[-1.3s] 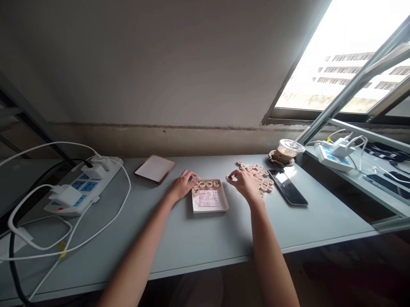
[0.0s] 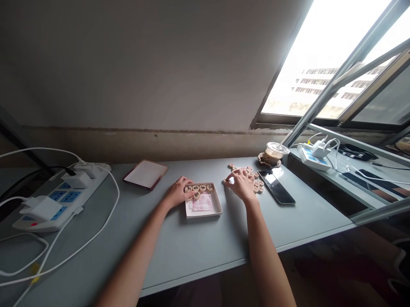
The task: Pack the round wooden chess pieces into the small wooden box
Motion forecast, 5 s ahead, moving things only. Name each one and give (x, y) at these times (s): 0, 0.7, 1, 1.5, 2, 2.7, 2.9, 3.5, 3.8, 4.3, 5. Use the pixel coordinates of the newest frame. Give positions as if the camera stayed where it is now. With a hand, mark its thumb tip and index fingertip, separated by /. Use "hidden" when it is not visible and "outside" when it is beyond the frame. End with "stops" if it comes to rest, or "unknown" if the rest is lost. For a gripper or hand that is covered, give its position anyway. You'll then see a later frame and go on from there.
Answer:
round wooden chess piece, black character: (225, 182) (203, 193) stops
round wooden chess piece, black character: hidden hidden hidden (226, 188) (212, 193) stops
round wooden chess piece, black character: hidden hidden hidden hidden hidden (226, 198) (195, 199) (187, 200) stops
left hand: (196, 191)/(194, 185) (196, 191)/(194, 185) (196, 191)/(194, 184) (196, 185)/(192, 181) (200, 192)/(194, 183) (188, 184)/(187, 185) stops
right hand: (225, 179)/(228, 179) (207, 194)/(207, 195) (216, 185)/(215, 186) (224, 191)/(224, 188) (212, 193)/(212, 195) (225, 200)/(223, 197) (195, 203)/(193, 201) (224, 184)/(218, 181) (240, 194)/(234, 187) (199, 202)/(201, 201) (199, 202)/(196, 201)

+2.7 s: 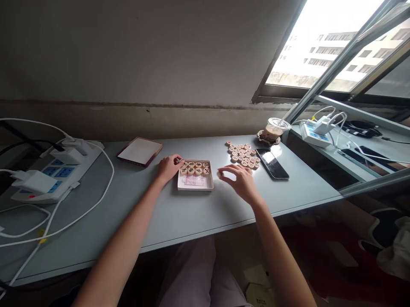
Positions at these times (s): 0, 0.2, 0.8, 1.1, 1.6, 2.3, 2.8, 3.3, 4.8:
round wooden chess piece, black character: (220, 174) (190, 175) (182, 176) stops
round wooden chess piece, black character: hidden hidden hidden hidden hidden hidden (245, 177) (200, 176) (197, 176)
right hand: (219, 175)/(217, 173) (189, 179)/(187, 177) (219, 161)/(213, 158) (234, 170)/(229, 164) (193, 177)/(195, 176) (193, 177)/(190, 177) (245, 181)/(241, 175) (199, 176)/(197, 177) (203, 180)/(197, 177)

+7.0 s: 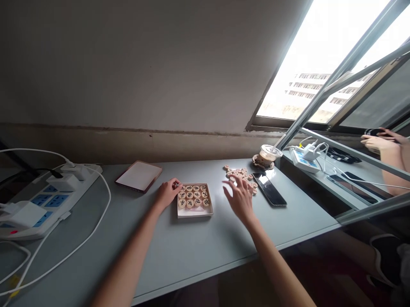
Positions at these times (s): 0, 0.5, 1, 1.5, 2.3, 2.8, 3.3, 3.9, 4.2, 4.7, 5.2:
round wooden chess piece, black character: hidden (231, 207) (190, 206) (185, 205) (180, 210) stops
round wooden chess piece, black character: hidden hidden hidden hidden hidden hidden hidden (225, 207) (191, 209) stops
right hand: (224, 187)/(223, 183) (230, 206)/(228, 204) (188, 216)/(187, 209) (186, 204)/(182, 202) (184, 209)/(184, 213) (189, 218)/(185, 213) (225, 184)/(222, 178) (224, 205)/(221, 204) (197, 212)/(193, 207) (194, 218)/(191, 216) (232, 182)/(231, 175)

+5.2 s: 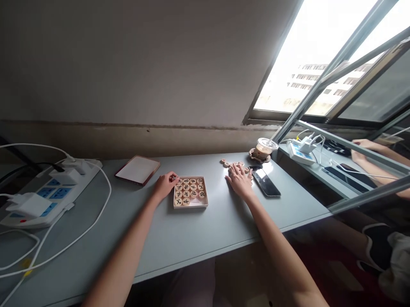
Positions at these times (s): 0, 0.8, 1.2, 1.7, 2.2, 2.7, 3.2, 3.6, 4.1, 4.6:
right hand: (228, 174)/(228, 167) (197, 202)/(194, 201) (200, 207)/(195, 200) (225, 170)/(226, 164) (209, 198)/(209, 194) (206, 208)/(200, 198) (204, 213)/(201, 197) (201, 214)/(199, 193) (268, 195)/(291, 188) (264, 192)/(288, 186)

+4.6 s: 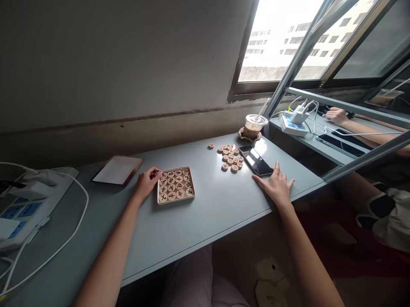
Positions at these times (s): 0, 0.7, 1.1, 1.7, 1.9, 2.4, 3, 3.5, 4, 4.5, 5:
round wooden chess piece, red character: (211, 146) (211, 146) (211, 146) (211, 146) (211, 146) (190, 156) (164, 174) (164, 174) hidden hidden hidden
round wooden chess piece, red character: hidden hidden hidden hidden hidden hidden hidden (211, 156) (171, 172) stops
right hand: (255, 173)/(280, 163) (269, 184)/(284, 173) (269, 187)/(282, 176) (265, 169)/(284, 159) (238, 152)/(245, 142) (189, 157)/(188, 156) (178, 164)/(176, 159) (212, 155)/(211, 157) (174, 174)/(170, 170) (255, 159)/(252, 155) (280, 174)/(274, 171)

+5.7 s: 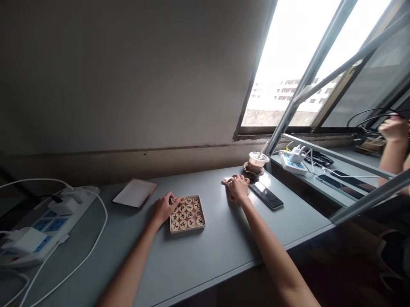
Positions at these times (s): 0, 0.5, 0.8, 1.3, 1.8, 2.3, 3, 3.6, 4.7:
round wooden chess piece, red character: (225, 182) (196, 192) (188, 199) stops
round wooden chess piece, red character: hidden (231, 198) (231, 198) (231, 198) (231, 198) (231, 198) (226, 197) (196, 198) (196, 199)
right hand: (227, 181)/(227, 182) (196, 194)/(196, 191) (190, 202)/(188, 195) (209, 196)/(208, 189) (190, 203)/(190, 199) (188, 202)/(190, 198) (226, 199)/(225, 197) (197, 199)/(195, 193) (250, 187)/(263, 177)

